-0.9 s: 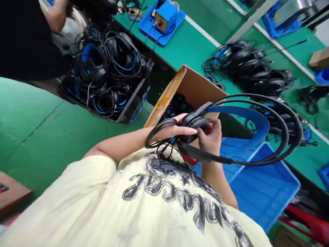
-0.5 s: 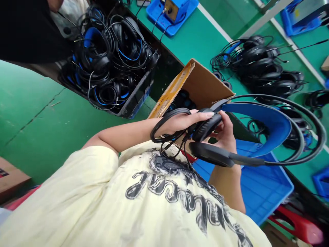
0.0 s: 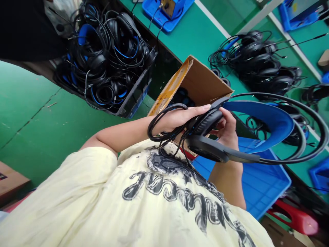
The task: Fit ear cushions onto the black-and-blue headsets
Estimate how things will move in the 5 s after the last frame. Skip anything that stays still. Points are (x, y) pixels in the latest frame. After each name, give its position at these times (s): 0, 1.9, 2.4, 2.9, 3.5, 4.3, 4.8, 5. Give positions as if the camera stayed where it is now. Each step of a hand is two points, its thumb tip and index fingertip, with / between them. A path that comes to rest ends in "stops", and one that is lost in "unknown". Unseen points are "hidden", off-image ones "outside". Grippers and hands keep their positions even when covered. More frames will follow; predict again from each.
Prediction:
black-and-blue headset with coiled cable: (247, 129) (183, 98) (170, 90) (199, 127) (232, 145) (218, 140) (225, 146) (223, 130)
black ear cushion with blue center: (208, 123) (200, 116) (186, 109) (189, 119) (199, 129) (191, 131) (191, 134) (194, 127)
right hand: (199, 137)/(219, 109) (192, 129)/(214, 111) (193, 127)/(208, 119) (198, 125)/(202, 122) (200, 131)/(205, 127) (186, 136)/(184, 127) (191, 134)/(187, 137) (201, 129)/(200, 123)

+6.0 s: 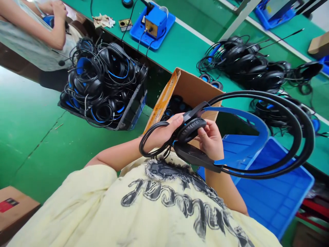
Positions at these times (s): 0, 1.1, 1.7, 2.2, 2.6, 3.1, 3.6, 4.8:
black-and-blue headset with coiled cable: (234, 134) (231, 137) (230, 137) (226, 136) (224, 136) (224, 136) (225, 138) (148, 138)
black ear cushion with blue center: (192, 130) (191, 131) (192, 132) (191, 132) (191, 133) (192, 132) (193, 133) (174, 134)
left hand: (182, 117)/(193, 114) (183, 118)/(191, 117) (184, 118)/(190, 118) (187, 118)/(192, 121) stops
right hand: (197, 129)/(199, 123) (197, 131)/(199, 126) (196, 131)/(198, 127) (196, 131)/(198, 127) (196, 131)/(197, 128) (196, 131)/(196, 126) (196, 133)/(197, 127) (173, 147)/(180, 125)

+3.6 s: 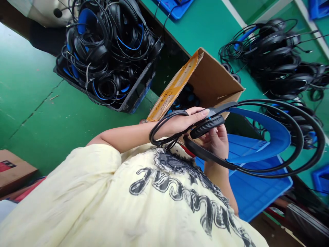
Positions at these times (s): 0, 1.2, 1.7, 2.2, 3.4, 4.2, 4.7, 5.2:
black-and-blue headset with coiled cable: (247, 137) (162, 124) (181, 142) (208, 169) (240, 182) (180, 97) (196, 105) (231, 147)
black ear cushion with blue center: (208, 127) (190, 124) (212, 128) (202, 134) (212, 140) (196, 113) (204, 120) (204, 131)
right hand: (210, 127)/(212, 121) (188, 138)/(198, 116) (206, 133)/(212, 117) (217, 141)/(215, 126) (203, 138)/(214, 128) (204, 133)/(205, 114) (204, 128)/(199, 122) (203, 143)/(198, 131)

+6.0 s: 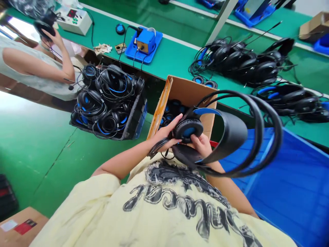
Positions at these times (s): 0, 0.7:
black-and-blue headset with coiled cable: (218, 134) (213, 146)
black ear cushion with blue center: (189, 130) (182, 133)
left hand: (183, 142)/(180, 114) (179, 132)/(178, 121)
right hand: (192, 136)/(187, 136) (186, 124)/(181, 120)

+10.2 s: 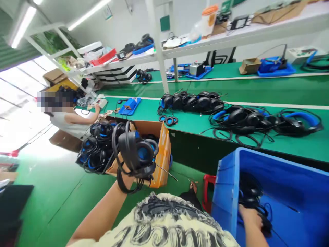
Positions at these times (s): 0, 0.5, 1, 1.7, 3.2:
black-and-blue headset with coiled cable: hidden (91, 189) (126, 167) (131, 149) (116, 133)
black ear cushion with blue center: hidden (105, 191) (120, 170) hidden (123, 139)
black ear cushion with blue center: hidden hidden hidden (112, 154) (140, 138)

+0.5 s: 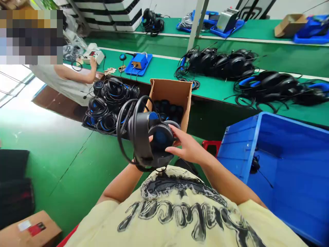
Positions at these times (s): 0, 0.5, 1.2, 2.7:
black-and-blue headset with coiled cable: (144, 136) (170, 120) (164, 105) (140, 87)
black ear cushion with blue center: (161, 137) (162, 123) hidden (150, 96)
black ear cushion with blue center: hidden hidden (137, 112) (178, 91)
right hand: (165, 148)/(166, 124) (164, 132)/(158, 123) (155, 109)/(162, 109) (178, 93)/(188, 87)

